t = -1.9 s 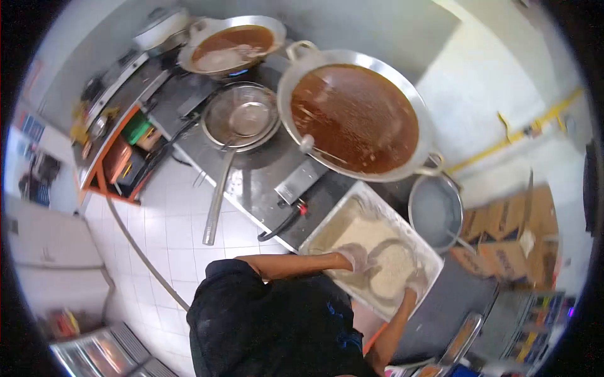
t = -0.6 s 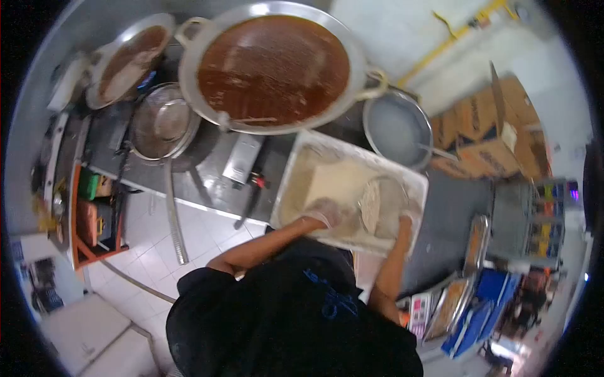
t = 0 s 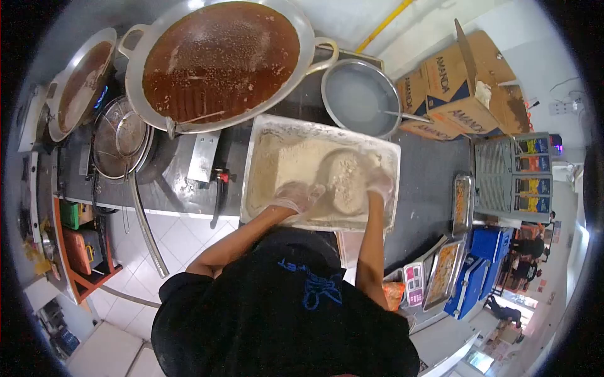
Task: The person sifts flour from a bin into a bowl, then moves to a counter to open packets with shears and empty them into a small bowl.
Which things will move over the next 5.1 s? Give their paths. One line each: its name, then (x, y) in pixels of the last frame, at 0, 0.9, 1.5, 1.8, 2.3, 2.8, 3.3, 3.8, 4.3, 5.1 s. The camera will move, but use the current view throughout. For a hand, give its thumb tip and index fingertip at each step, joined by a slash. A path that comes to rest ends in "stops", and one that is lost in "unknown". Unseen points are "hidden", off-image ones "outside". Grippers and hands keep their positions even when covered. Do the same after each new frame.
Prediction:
round metal mesh sieve: (345, 182) (337, 187) (335, 187) (338, 189) (339, 188) (345, 185) (356, 184) (360, 183) (357, 184) (347, 187)

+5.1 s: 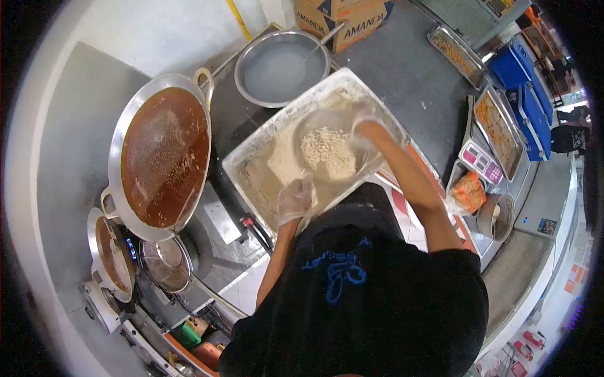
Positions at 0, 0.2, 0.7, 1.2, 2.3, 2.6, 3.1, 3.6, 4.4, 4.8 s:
left hand: (310, 175)/(306, 190) (310, 177)/(305, 192) (311, 173)/(304, 186) (309, 178)/(306, 190) (308, 182)/(306, 192) (302, 182)/(301, 191) (305, 184)/(304, 187) (295, 180)/(295, 193) (299, 178)/(299, 192) (300, 175)/(301, 189)
right hand: (348, 115)/(351, 113) (344, 110)/(350, 106) (348, 116)/(350, 112) (351, 115)/(357, 110) (348, 112)/(353, 107) (346, 102)/(350, 94) (345, 113)/(352, 108) (348, 116)/(352, 111) (351, 112)/(358, 109) (345, 110)/(351, 108)

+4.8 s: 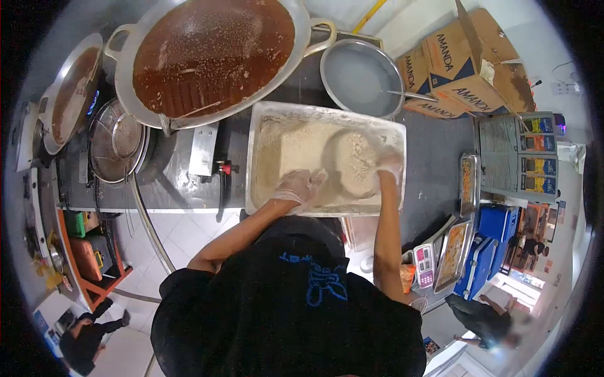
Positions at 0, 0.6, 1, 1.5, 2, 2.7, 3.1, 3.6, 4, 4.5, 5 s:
round metal mesh sieve: (353, 163) (338, 168) (347, 165) (354, 157) (354, 153) (336, 157) (340, 171) (338, 169) (348, 164) (342, 165) (343, 182)
left hand: (323, 176)/(307, 184) (318, 171)/(303, 178) (321, 175)/(308, 183) (323, 177)/(311, 184) (323, 171)/(313, 182) (309, 174)/(297, 183) (312, 184)/(299, 193) (319, 177)/(303, 187) (318, 182)/(304, 187) (316, 181)/(307, 184) (316, 191)/(304, 188)
right hand: (381, 155)/(385, 157) (373, 157)/(377, 159) (326, 150)/(338, 139) (334, 167)/(337, 146) (326, 164)/(326, 152) (339, 167)/(330, 157) (370, 147)/(372, 143) (373, 149)/(377, 145) (376, 149)/(379, 148) (379, 153)/(383, 146) (376, 167)/(381, 166)

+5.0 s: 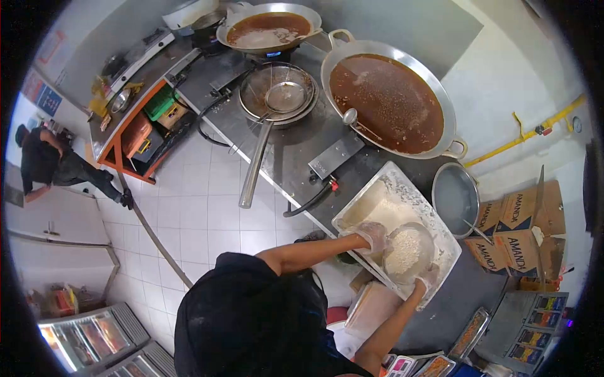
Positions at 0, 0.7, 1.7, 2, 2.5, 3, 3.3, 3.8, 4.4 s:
round metal mesh sieve: (409, 253) (428, 246) (333, 277) (354, 250) stops
left hand: (390, 244)/(379, 239) (392, 243)/(378, 240) (303, 291)/(307, 288) (338, 258)/(334, 258) (334, 254)/(330, 253) (341, 259)/(339, 258) (299, 279)/(300, 276) (192, 278)/(189, 281) (149, 229)/(152, 234)
right hand: (428, 263)/(431, 266) (449, 243)/(451, 244) (307, 329)/(308, 327) (299, 317)/(298, 315) (295, 315)/(295, 313) (293, 316)/(292, 314) (289, 318)/(289, 315) (288, 317)/(290, 317) (179, 148)/(181, 151)

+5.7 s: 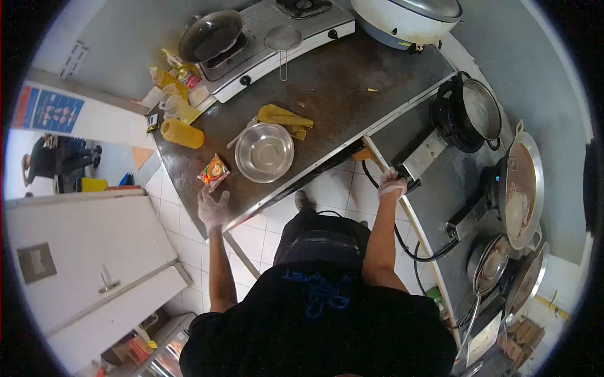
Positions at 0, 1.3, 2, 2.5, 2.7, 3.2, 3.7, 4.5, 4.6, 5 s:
orange instant noodle packet: (214, 172) (319, 237) (388, 337) (401, 376) outside outside outside (396, 370) (392, 363) (389, 334)
black-handled kitchen shears: hidden hidden hidden hidden hidden outside outside outside outside (415, 345)
left hand: (225, 196)/(210, 189) (323, 277)/(334, 259) (394, 356)/(406, 347) outside outside outside outside outside outside/(402, 371) (405, 355)/(401, 345)
right hand: (403, 176)/(397, 173) (332, 270)/(334, 268) (393, 359)/(392, 357) outside outside outside outside outside outside (415, 355)/(425, 345)

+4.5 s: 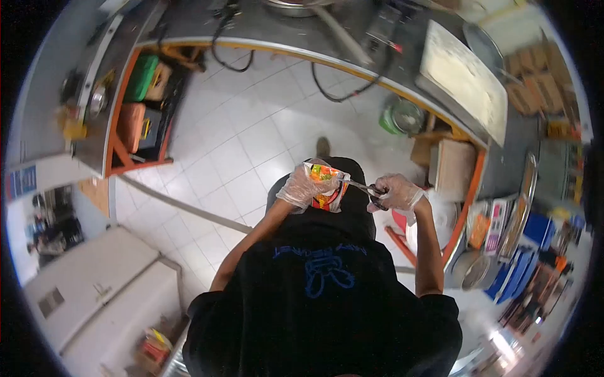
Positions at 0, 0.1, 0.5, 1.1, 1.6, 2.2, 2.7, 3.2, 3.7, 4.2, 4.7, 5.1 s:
orange instant noodle packet: (327, 187) (293, 172) (190, 110) (108, 104) (96, 81) (87, 61) (80, 66) (77, 69) (87, 76) stops
black-handled kitchen shears: (362, 188) (331, 167) (215, 90) (123, 89) (104, 69) (120, 50) stops
left hand: (338, 185)/(329, 175) (302, 169)/(293, 161) (195, 105)/(196, 106) (107, 99)/(112, 101) (95, 85)/(97, 85) (89, 57)/(89, 58) (85, 55)/(81, 65) (89, 65)/(81, 66) (87, 78)/(91, 75) (88, 72)/(94, 63) (91, 77)/(95, 73) (91, 80)/(94, 77)
right hand: (370, 210)/(383, 196) (340, 187)/(355, 171) (227, 100)/(234, 79) (124, 92)/(130, 78) (103, 71)/(108, 64) (121, 50)/(123, 47) (86, 60)/(85, 58) (72, 65)/(71, 66) (84, 71)/(84, 73) (95, 68)/(96, 73) (101, 48)/(102, 50) (89, 64)/(89, 65)

